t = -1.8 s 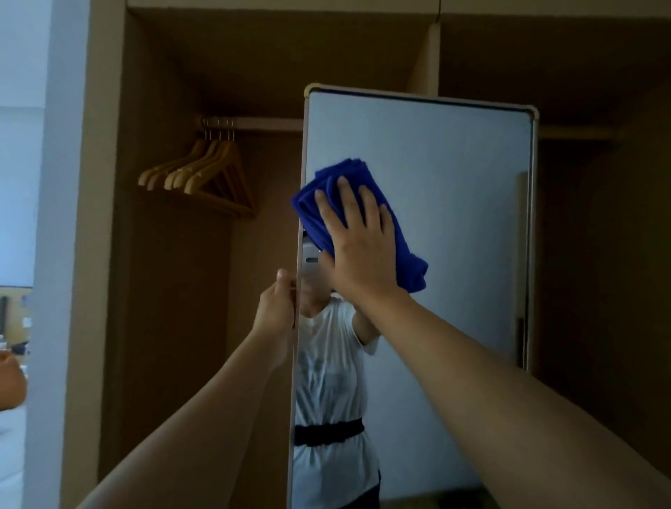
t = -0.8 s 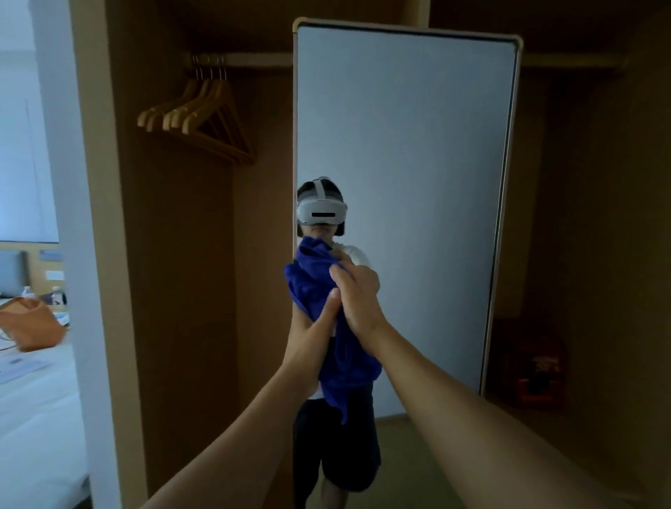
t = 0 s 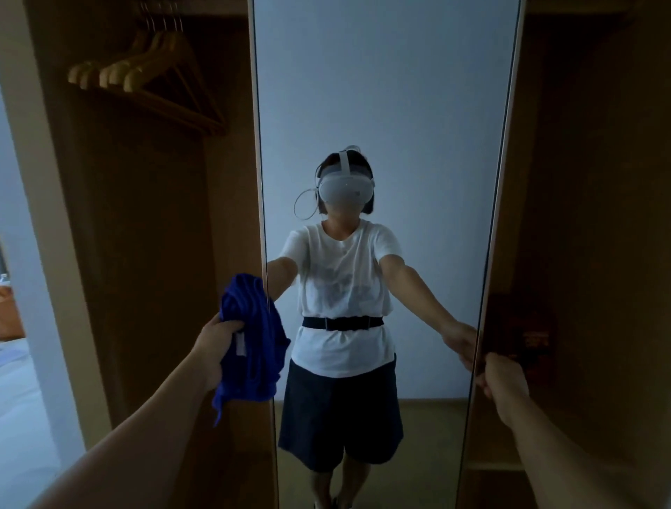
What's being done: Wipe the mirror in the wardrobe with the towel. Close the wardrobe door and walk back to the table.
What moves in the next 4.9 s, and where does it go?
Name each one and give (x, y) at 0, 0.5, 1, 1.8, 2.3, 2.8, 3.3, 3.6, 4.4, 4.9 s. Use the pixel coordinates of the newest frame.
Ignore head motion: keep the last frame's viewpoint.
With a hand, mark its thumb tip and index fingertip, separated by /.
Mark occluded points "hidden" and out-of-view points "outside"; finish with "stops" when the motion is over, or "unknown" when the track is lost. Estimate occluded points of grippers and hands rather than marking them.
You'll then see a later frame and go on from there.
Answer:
blue towel: (252, 341) (260, 391) (261, 446) outside outside outside outside (517, 452) (526, 487) outside
full-length framed mirror door: (377, 231) (379, 262) (378, 289) (373, 297) (374, 284) (370, 264) (370, 264) (367, 263) (378, 275) (386, 288)
left hand: (242, 326)/(243, 306) (280, 387)/(280, 369) (277, 444)/(277, 421) outside/(270, 484) outside outside (308, 475)/(314, 477) (269, 447)/(249, 401) (283, 415)/(272, 365) (366, 440)/(352, 436)
right hand: (474, 350)/(470, 364) (487, 354)/(484, 367) (493, 356)/(487, 370) (489, 357)/(479, 367) (488, 361)/(474, 372) (339, 501)/(349, 499) outside (505, 447)/(497, 397) (508, 472)/(501, 459) (499, 505)/(498, 483)

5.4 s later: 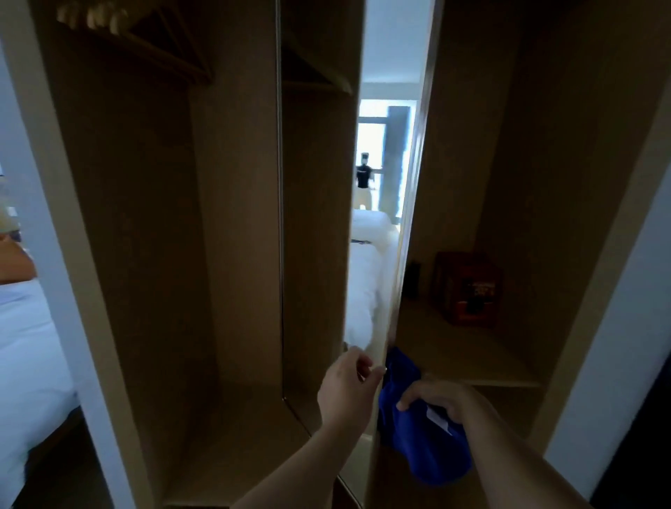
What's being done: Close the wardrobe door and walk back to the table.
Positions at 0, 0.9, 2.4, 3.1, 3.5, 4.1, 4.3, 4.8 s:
blue towel: (423, 425) (335, 434) (336, 418) (333, 398) (331, 386) (328, 381) (322, 373) (293, 399)
full-length framed mirror door: (346, 226) (328, 236) (327, 238) (329, 234) (329, 232) (328, 235) (327, 250) (327, 250)
left hand: (383, 365)/(374, 370) (309, 349)/(310, 362) (314, 310)/(312, 323) (316, 315)/(324, 318) (317, 314)/(324, 310) (299, 312)/(304, 311) (279, 350)/(282, 349) (295, 371)/(298, 392)
right hand: (395, 409)/(405, 385) (311, 397)/(326, 380) (313, 386)/(318, 368) (312, 356)/(319, 348) (311, 350)/(317, 344) (312, 354)/(320, 328) (310, 351)/(326, 333) (287, 347)/(303, 359)

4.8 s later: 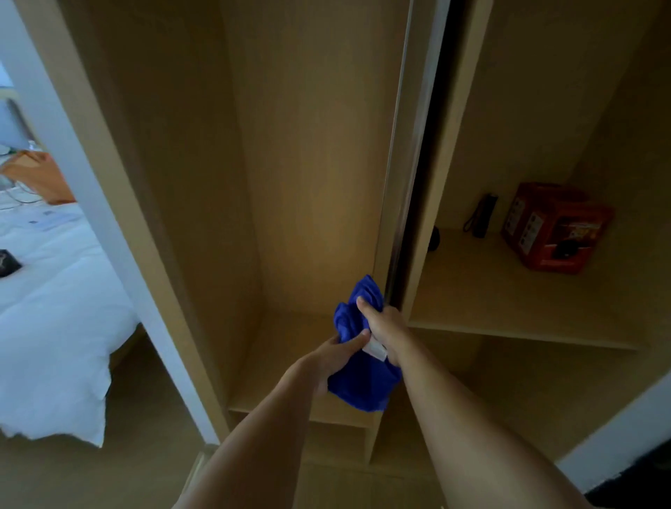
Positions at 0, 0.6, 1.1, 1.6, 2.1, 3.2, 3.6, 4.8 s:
blue towel: (364, 352) (312, 407) (248, 469) outside outside outside outside outside
left hand: (370, 325)/(368, 343) (297, 390)/(293, 380) (223, 444)/(241, 479) outside outside outside outside outside
right hand: (356, 295)/(370, 307) (334, 373)/(315, 425) (230, 414)/(228, 436) (77, 496)/(89, 491) outside outside outside outside

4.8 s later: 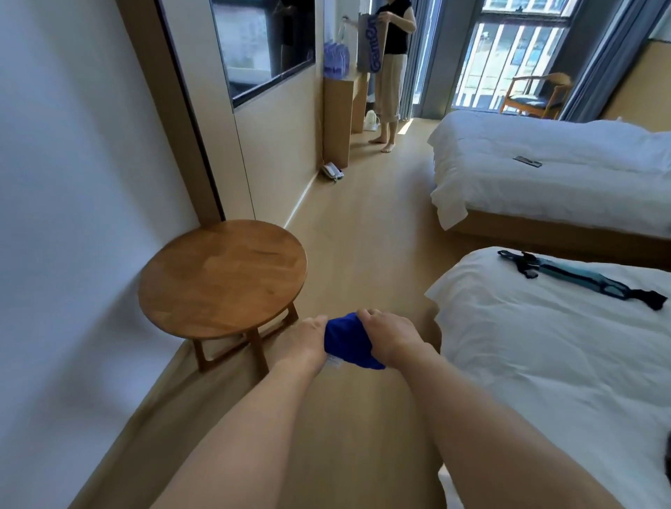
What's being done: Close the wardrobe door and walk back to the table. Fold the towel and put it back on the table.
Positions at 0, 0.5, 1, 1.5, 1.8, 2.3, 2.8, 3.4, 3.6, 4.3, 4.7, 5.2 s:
blue towel: (350, 340) (343, 264) (306, 218) (289, 202) (278, 210) (257, 233) (248, 255) (254, 262) (256, 259) (230, 259) (231, 259) (223, 246)
left hand: (316, 339)/(324, 331) (318, 263)/(325, 258) (288, 222)/(290, 216) (278, 210)/(276, 206) (271, 216)/(273, 214) (249, 236)/(243, 236) (245, 258)/(231, 257) (236, 266)/(239, 276) (243, 263)/(236, 273) (222, 263)/(216, 284) (223, 269)/(227, 272) (217, 249)/(220, 249)
right hand: (373, 340)/(357, 315) (361, 263)/(348, 246) (320, 214)/(307, 204) (298, 196)/(283, 193) (286, 204)/(270, 205) (264, 224)/(248, 228) (254, 248)/(237, 250) (248, 248)/(242, 254) (248, 246)/(241, 252) (234, 242)/(242, 241) (239, 249)/(242, 247) (220, 241)/(210, 239)

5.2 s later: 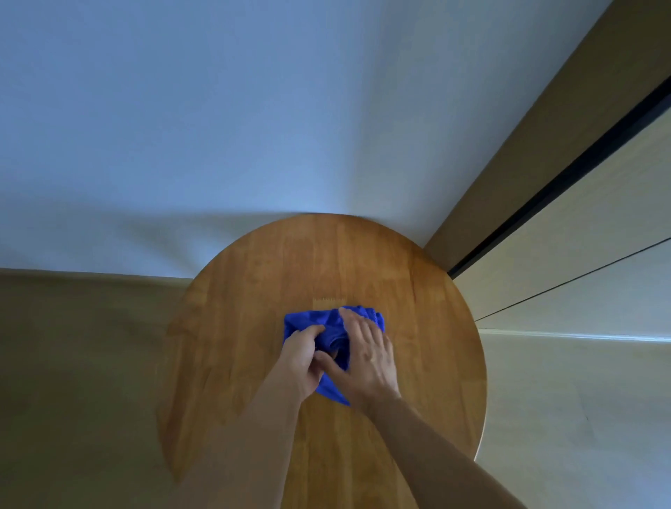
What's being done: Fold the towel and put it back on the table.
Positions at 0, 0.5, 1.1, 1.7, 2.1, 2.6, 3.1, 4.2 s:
blue towel: (332, 344) (334, 347) (337, 275) (327, 366) (327, 365) (294, 366) (268, 369) (334, 351)
left hand: (326, 331)/(337, 332) (291, 357)/(266, 315) (247, 271)/(243, 251) (259, 392)/(249, 375) (251, 387)/(244, 389) (247, 392)/(245, 387) (235, 364)/(229, 367) (309, 373)/(283, 341)
right hand: (320, 349)/(342, 308) (357, 281)/(360, 288) (441, 263)/(427, 241) (432, 396)/(425, 390) (408, 385)/(406, 380) (336, 353)/(344, 320) (296, 347)/(307, 329) (378, 379)/(394, 346)

